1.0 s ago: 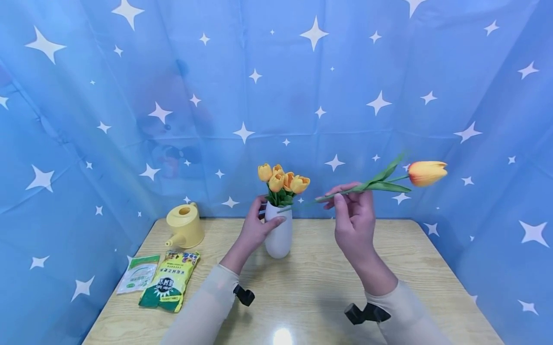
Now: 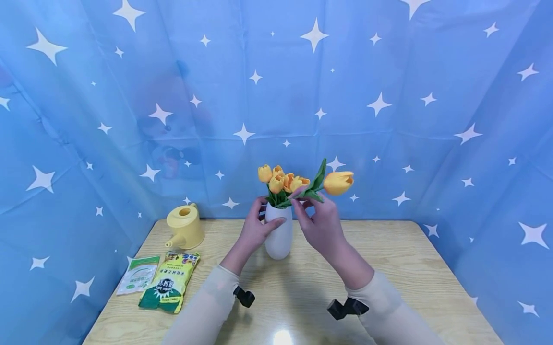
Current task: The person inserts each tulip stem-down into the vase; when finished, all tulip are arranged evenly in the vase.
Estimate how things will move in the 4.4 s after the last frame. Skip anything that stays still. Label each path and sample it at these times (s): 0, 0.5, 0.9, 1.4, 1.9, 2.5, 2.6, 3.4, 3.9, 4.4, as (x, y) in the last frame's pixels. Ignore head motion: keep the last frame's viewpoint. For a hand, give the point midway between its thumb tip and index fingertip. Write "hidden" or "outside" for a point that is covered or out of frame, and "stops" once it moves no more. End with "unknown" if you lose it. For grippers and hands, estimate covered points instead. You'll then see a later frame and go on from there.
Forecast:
yellow-orange tulip: (328, 184) (316, 187) (299, 187) (286, 189) (278, 185) (270, 188) (270, 189) (273, 191) stops
right hand: (298, 199) (295, 196) (289, 195) (285, 195) (282, 198) (278, 198) (278, 199) (280, 203) (282, 205) (288, 202)

